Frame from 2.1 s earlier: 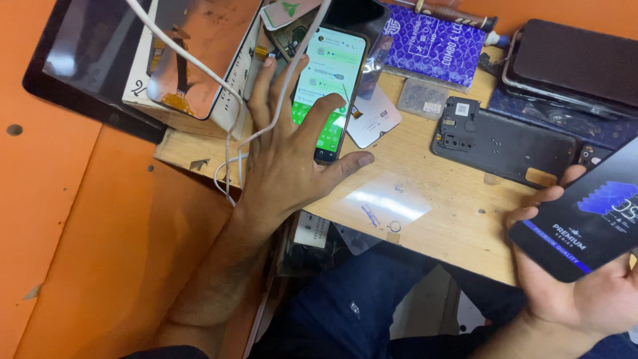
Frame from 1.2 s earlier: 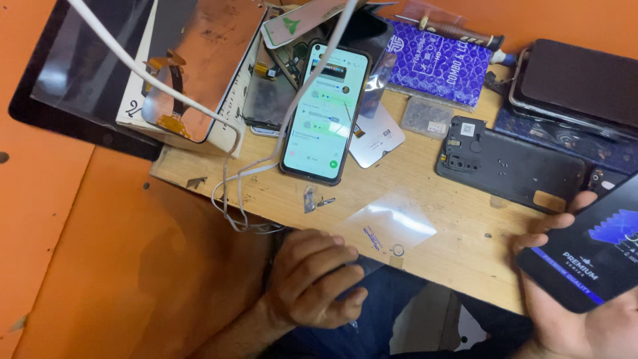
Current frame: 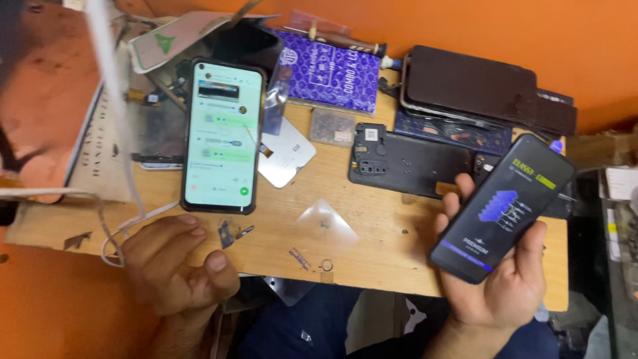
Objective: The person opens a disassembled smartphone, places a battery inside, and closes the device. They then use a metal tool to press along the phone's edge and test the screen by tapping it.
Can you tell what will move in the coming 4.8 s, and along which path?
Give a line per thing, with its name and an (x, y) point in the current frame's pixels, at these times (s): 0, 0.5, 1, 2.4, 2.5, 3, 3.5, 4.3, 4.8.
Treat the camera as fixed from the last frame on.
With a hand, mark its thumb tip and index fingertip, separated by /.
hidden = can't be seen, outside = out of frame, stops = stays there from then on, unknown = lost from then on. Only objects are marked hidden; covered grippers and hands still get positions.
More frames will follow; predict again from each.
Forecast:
smartphone with printed screen film: (503, 208) (500, 216) (468, 262) (455, 260) (459, 260) (481, 237) (473, 227) (481, 231) (473, 257)
left hand: (217, 249)/(192, 235) (241, 265)/(215, 249) (414, 342)/(402, 278) (404, 342)/(401, 276) (409, 340)/(406, 273) (249, 234)/(230, 218) (251, 222)/(237, 201) (233, 247)/(203, 229) (482, 186)/(482, 198)
right hand: (545, 228)/(504, 182) (547, 237)/(502, 184) (526, 274)/(453, 222) (504, 265)/(464, 245) (506, 263)/(465, 250) (531, 255)/(495, 232) (518, 235)/(472, 233) (528, 241)/(501, 223) (518, 263)/(482, 227)

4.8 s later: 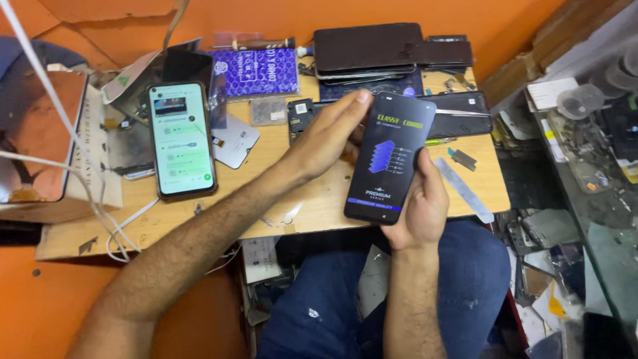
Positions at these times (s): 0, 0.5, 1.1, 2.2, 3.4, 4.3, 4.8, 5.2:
smartphone with printed screen film: (390, 159) (377, 141) (355, 108) (355, 118) (345, 99) (352, 104) stops
left hand: (364, 94)/(382, 110) (346, 81)/(374, 99) (314, 69)/(359, 69) (317, 76)/(364, 79) (298, 63)/(363, 77) (304, 69)/(367, 79) stops
right hand: (428, 154)/(392, 134) (416, 128)/(390, 118) (393, 106)/(377, 106) (391, 121)/(400, 112) (346, 165)/(344, 141) (352, 166)/(356, 137) (354, 174)/(350, 153) (366, 166)/(364, 148)

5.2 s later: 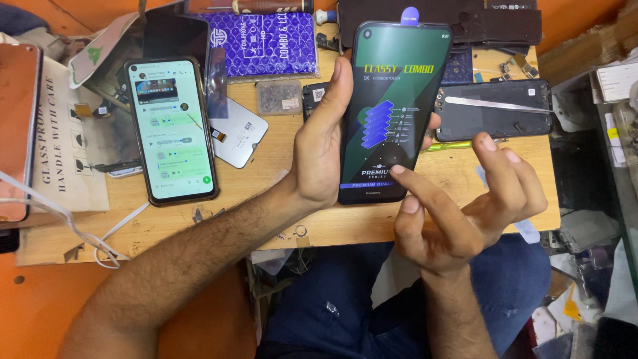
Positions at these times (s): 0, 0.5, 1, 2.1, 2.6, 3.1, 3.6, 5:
smartphone with printed screen film: (392, 113) (396, 118) (394, 117) (395, 119) (399, 125) (398, 128) (400, 131) (393, 117)
left hand: (331, 65)/(416, 84) (336, 72)/(419, 89) (335, 69)/(411, 76) (339, 68)/(423, 87) (343, 73)/(422, 87) (349, 76)/(419, 72) (351, 76)/(427, 83) (338, 65)/(424, 77)
right hand: (406, 198)/(403, 170) (386, 197)/(395, 154) (387, 207)/(381, 177) (437, 218)/(429, 192) (436, 205)/(428, 183) (455, 186)/(474, 175) (450, 187)/(461, 180) (438, 165)/(457, 150)

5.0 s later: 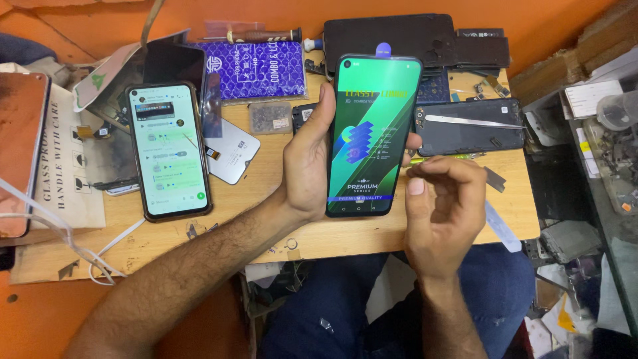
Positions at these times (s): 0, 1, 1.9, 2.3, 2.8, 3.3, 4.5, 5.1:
smartphone with printed screen film: (372, 136) (389, 136) (381, 122) (375, 130) (380, 136) (383, 139) (387, 150) (400, 177)
left hand: (319, 89)/(398, 99) (338, 100)/(391, 76) (338, 89)/(404, 111) (322, 95)/(405, 114) (326, 100)/(403, 111) (333, 104)/(393, 95) (347, 109)/(408, 127) (383, 132)/(423, 147)
right hand: (416, 179)/(432, 165) (383, 195)/(418, 138) (380, 187)/(421, 132) (410, 188)/(432, 172) (366, 210)/(376, 166) (368, 206)/(371, 161) (373, 236)/(368, 190) (402, 250)/(395, 193)

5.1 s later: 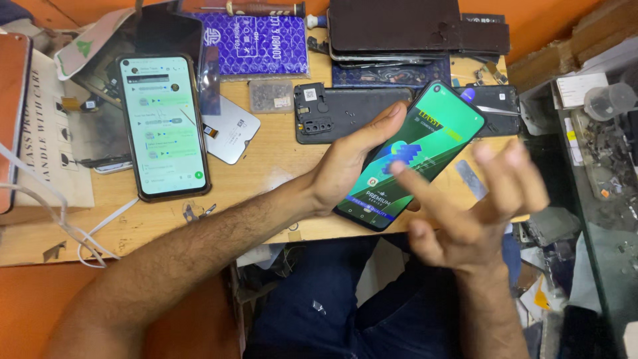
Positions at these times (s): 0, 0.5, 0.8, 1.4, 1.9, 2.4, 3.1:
smartphone with printed screen film: (409, 155) (407, 174) (407, 178) (408, 183) (406, 185) stops
left hand: (394, 109)/(431, 126) (408, 121)/(443, 143) (411, 129)/(443, 153) (412, 132)/(438, 177) (412, 136)/(435, 177) (411, 138)/(436, 175) (413, 136)/(434, 183)
right hand: (409, 225)/(403, 171) (413, 216)/(414, 162) (446, 198)/(449, 135) (447, 203)/(454, 143) (457, 209)/(470, 144) (432, 226)/(442, 175) (435, 234)/(443, 183)

